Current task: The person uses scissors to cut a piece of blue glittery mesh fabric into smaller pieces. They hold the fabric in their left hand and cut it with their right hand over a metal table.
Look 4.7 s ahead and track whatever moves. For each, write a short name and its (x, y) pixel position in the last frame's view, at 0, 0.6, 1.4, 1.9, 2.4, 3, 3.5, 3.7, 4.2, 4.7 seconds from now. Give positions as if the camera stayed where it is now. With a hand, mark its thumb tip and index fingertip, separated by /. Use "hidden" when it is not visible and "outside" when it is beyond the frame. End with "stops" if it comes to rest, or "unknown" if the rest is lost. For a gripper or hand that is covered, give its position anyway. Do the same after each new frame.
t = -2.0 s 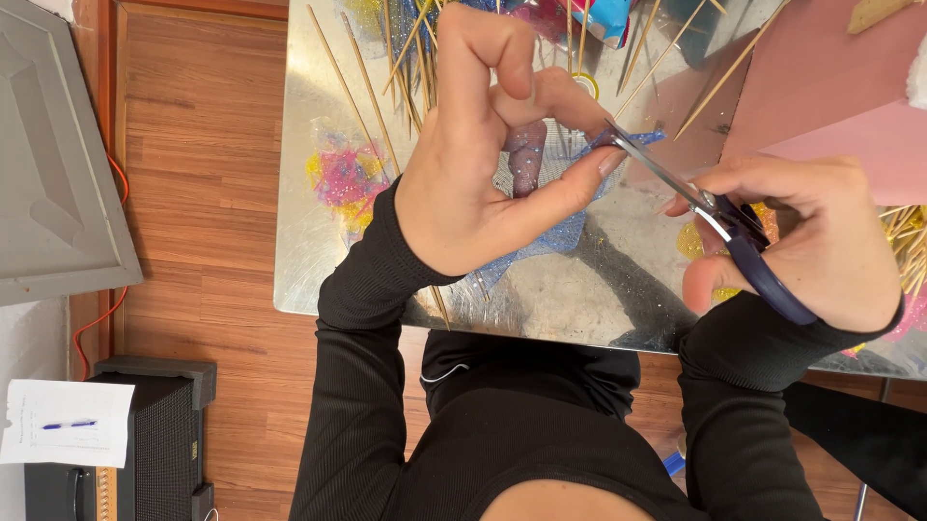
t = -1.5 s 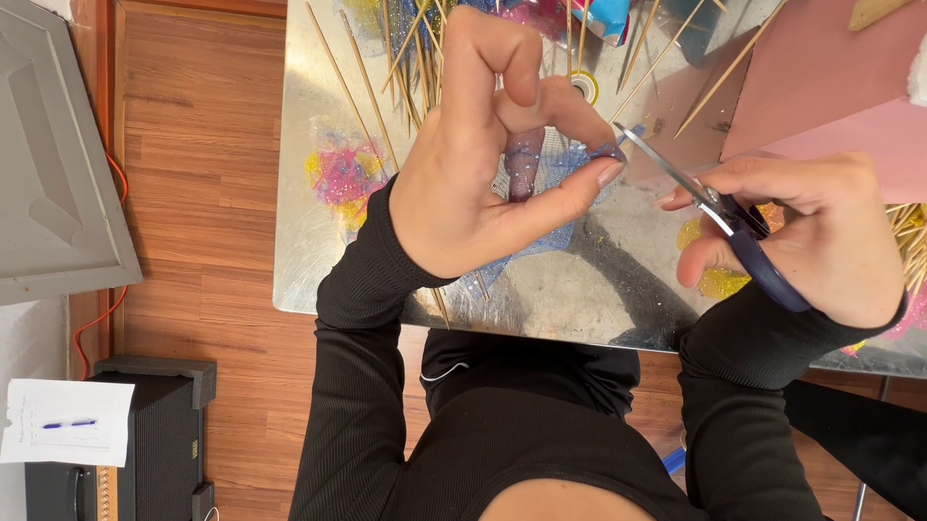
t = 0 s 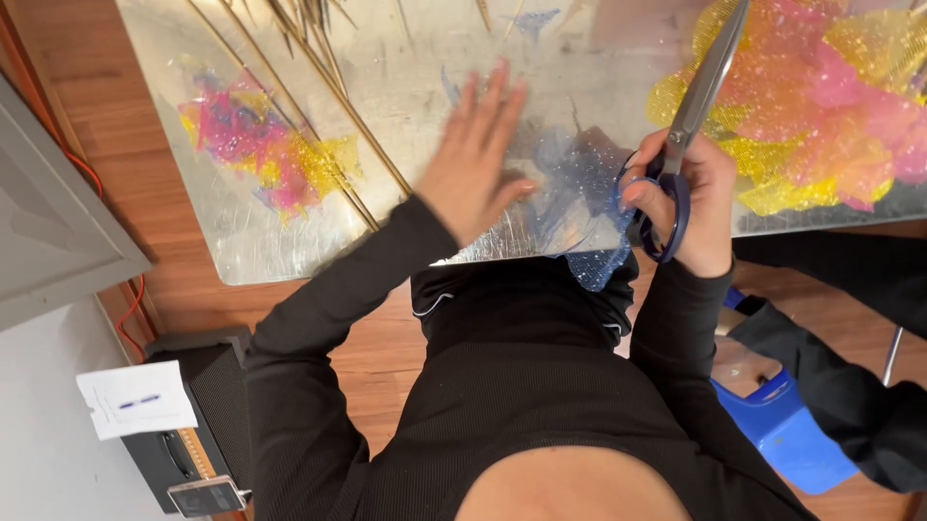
scissors with dark blue handles: (674, 152) (629, 165) (632, 163) (603, 157) (580, 152) (645, 182) (560, 156) (606, 139) (583, 171) (601, 128)
blue glittery mesh fabric: (582, 210) (562, 211) (548, 221) (528, 228) (483, 237) (447, 209) (477, 227) (489, 198) (501, 224) (495, 158)
left hand: (538, 177)/(520, 80) (536, 160)/(555, 137) (508, 161)/(507, 113) (395, 199)/(438, 185) (423, 219)/(419, 176) (437, 209)/(439, 187) (499, 232)/(452, 205) (491, 233)/(469, 180) (515, 222)/(503, 210) (491, 265)/(468, 192)
right hand: (620, 188)/(638, 165) (582, 191)/(603, 163) (580, 193)/(605, 178) (571, 200)/(584, 166) (581, 212)/(552, 166) (592, 235)/(616, 195) (505, 209)/(533, 170) (534, 187)/(568, 148) (528, 225)/(560, 183) (538, 165)/(570, 144)

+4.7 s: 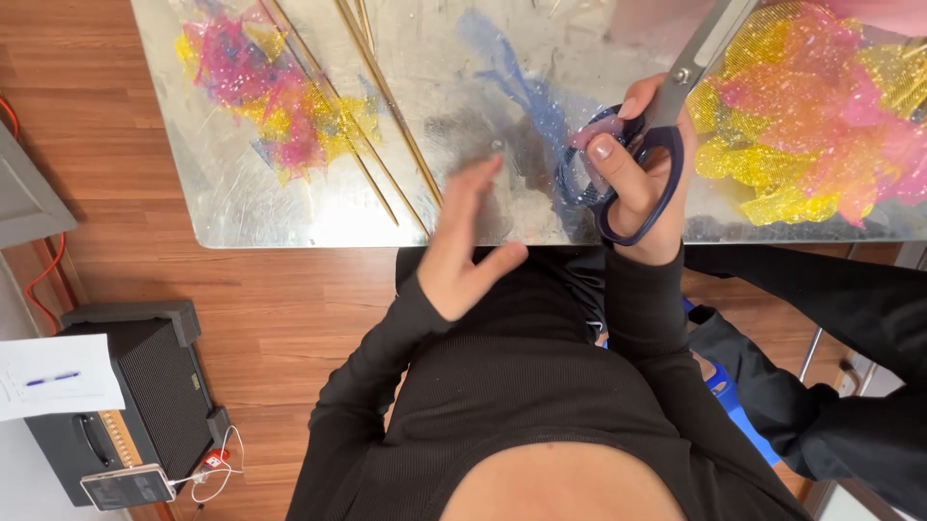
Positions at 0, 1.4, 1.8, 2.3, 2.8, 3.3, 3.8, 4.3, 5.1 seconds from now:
scissors with dark blue handles: (669, 101) (605, 206) (608, 193) (604, 195) (607, 193) (600, 197) (595, 204) (594, 211) (592, 216)
blue glittery mesh fabric: (547, 123) (513, 87) (524, 88) (525, 92) (525, 100) (523, 98) (512, 93) (506, 94) (496, 100)
left hand: (522, 239)/(501, 160) (558, 157)/(538, 74) (567, 163)/(553, 75) (567, 158)/(553, 73) (573, 167)/(553, 82) (560, 157)/(533, 64) (541, 147)/(527, 51) (514, 152)/(534, 54) (496, 164)/(534, 71)
right hand: (597, 133)/(627, 117) (592, 273)/(565, 184) (597, 259)/(572, 182) (596, 263)/(568, 178) (597, 263)/(578, 180) (593, 253)/(566, 187) (588, 247)/(557, 196) (583, 250)/(560, 208) (593, 265)/(560, 214)

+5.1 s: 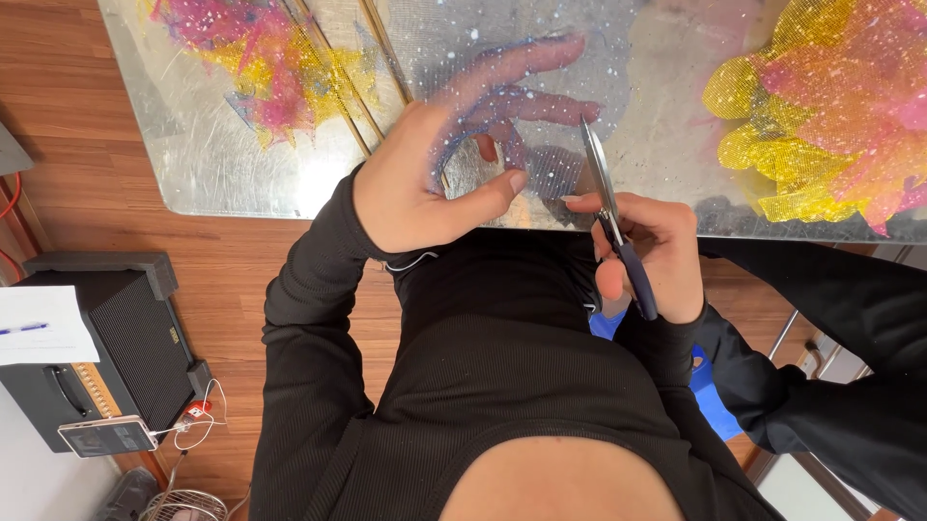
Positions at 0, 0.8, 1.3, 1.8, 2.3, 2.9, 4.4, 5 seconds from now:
scissors with dark blue handles: (610, 221) (611, 220) (611, 225) (731, 140) (731, 141) (755, 144) outside outside
blue glittery mesh fabric: (521, 90) (523, 93) (520, 97) (552, 153) (555, 163) (576, 157) (781, 189) hidden
left hand: (513, 163)/(572, 59) (518, 176)/(581, 79) (514, 182)/(575, 72) (563, 229)/(587, 143) (559, 272)/(587, 143) (429, 246)/(522, 75) (847, 222)/(786, 155) unknown
right hand: (609, 280)/(572, 211) (615, 278)/(573, 216) (600, 277)/(578, 217) (625, 177)/(676, 140) (615, 161)/(674, 146) (642, 163)/(686, 149) (858, 195)/outside unknown

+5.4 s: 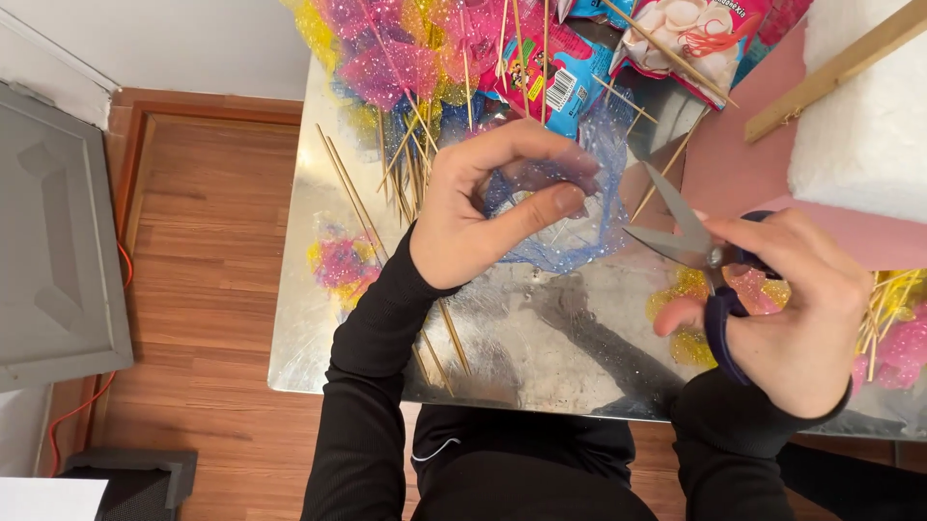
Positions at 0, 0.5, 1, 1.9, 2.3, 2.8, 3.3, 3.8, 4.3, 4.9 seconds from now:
scissors with dark blue handles: (713, 260) (686, 269) (675, 270) (672, 276) (668, 271) (669, 277) (671, 287) (697, 271) (686, 249) (772, 220)
blue glittery mesh fabric: (568, 195) (579, 224) (579, 218) (567, 224) (554, 231) (553, 238) (539, 252) (535, 267) (576, 280) (614, 234)
left hand: (585, 195)/(589, 171) (603, 217)/(626, 183) (594, 216)/(601, 151) (586, 227)/(569, 138) (575, 219)/(544, 134) (576, 224)/(544, 139) (569, 239)/(538, 147) (570, 252)/(540, 151) (619, 294)/(581, 230) (581, 257)/(571, 230)
right hand: (642, 315)/(703, 218) (619, 320)/(668, 224) (614, 322)/(660, 239) (634, 316)/(631, 258) (637, 343)/(634, 257) (658, 356)/(634, 267) (651, 355)/(639, 279) (687, 354)/(673, 262) (604, 278)/(647, 247) (671, 236)/(722, 224)

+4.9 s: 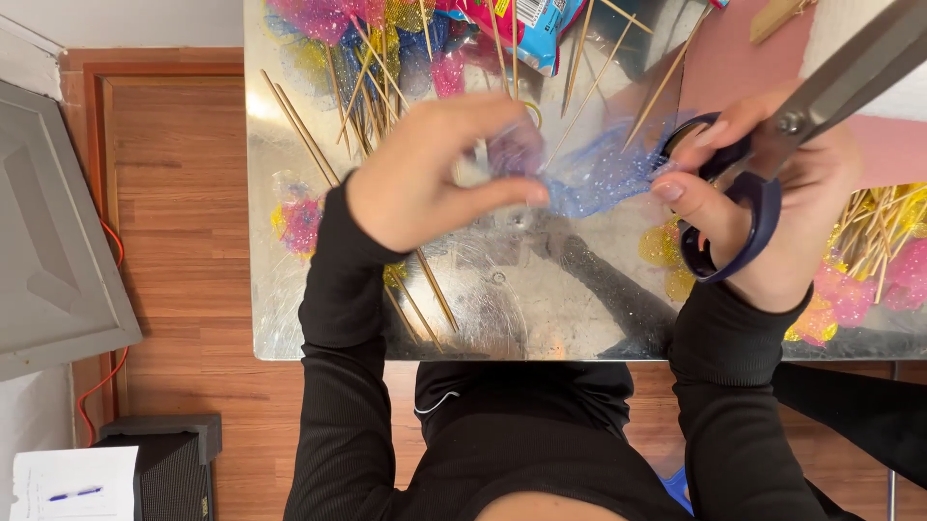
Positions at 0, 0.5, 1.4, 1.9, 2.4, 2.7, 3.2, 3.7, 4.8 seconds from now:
scissors with dark blue handles: (775, 137) (718, 147) (864, 131) (717, 142) (737, 185) (629, 226) (614, 221) (628, 219) (623, 227)
blue glittery mesh fabric: (587, 171) (571, 169) (673, 133) (583, 144) (506, 91) (459, 77) (491, 108) (532, 113) (492, 96)
left hand: (548, 202)/(536, 171) (554, 142)/(576, 155) (576, 245)/(645, 150) (606, 163)/(612, 142) (547, 114)/(507, 99) (515, 104)/(443, 106) (542, 154)/(464, 133) (567, 171)/(539, 135) (551, 178)/(536, 78)
right hand: (654, 168)/(714, 147) (637, 224)/(670, 162) (750, 105)/(802, 118) (639, 188)/(680, 135) (657, 246)/(681, 179) (626, 318)/(602, 240) (609, 310)/(577, 234) (616, 303)/(591, 237) (604, 300)/(604, 248)

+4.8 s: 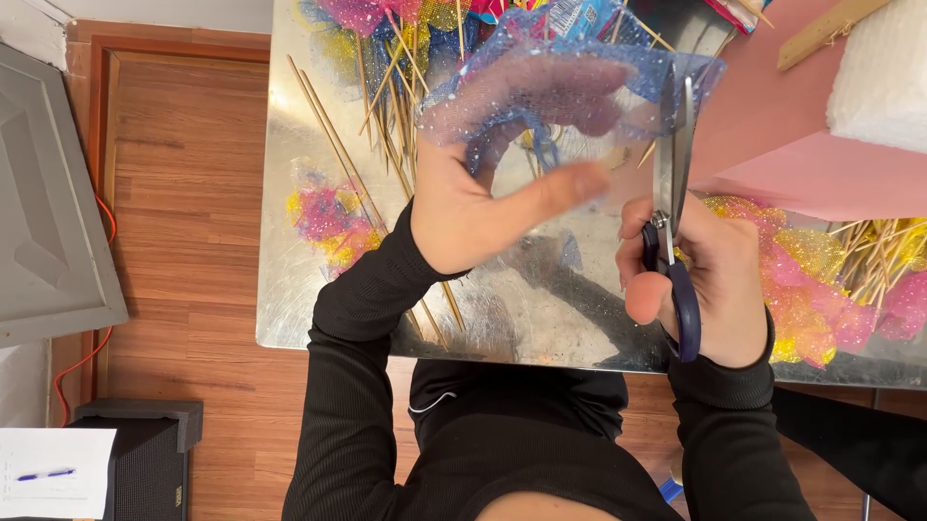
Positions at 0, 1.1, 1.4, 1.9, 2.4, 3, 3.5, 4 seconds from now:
scissors with dark blue handles: (663, 232) (654, 239) (650, 241) (653, 240) (665, 231) (892, 201) (764, 206) (793, 213)
blue glittery mesh fabric: (558, 90) (556, 91) (560, 94) (559, 100) (552, 93) (657, 183) (633, 217) (590, 122)
left hand: (608, 175)/(603, 76) (555, 155)/(564, 70) (566, 156)/(610, 79) (554, 163)/(571, 114) (558, 149)/(605, 68) (606, 241)/(629, 184) (655, 241)/(660, 165) (589, 85)/(586, 87)
right hand: (647, 300)/(636, 253) (625, 299)/(633, 252) (636, 309)/(630, 257) (630, 300)/(632, 256) (645, 303)/(642, 244) (769, 173)/(854, 184) (655, 203)/(713, 204) (695, 287)/(740, 176)

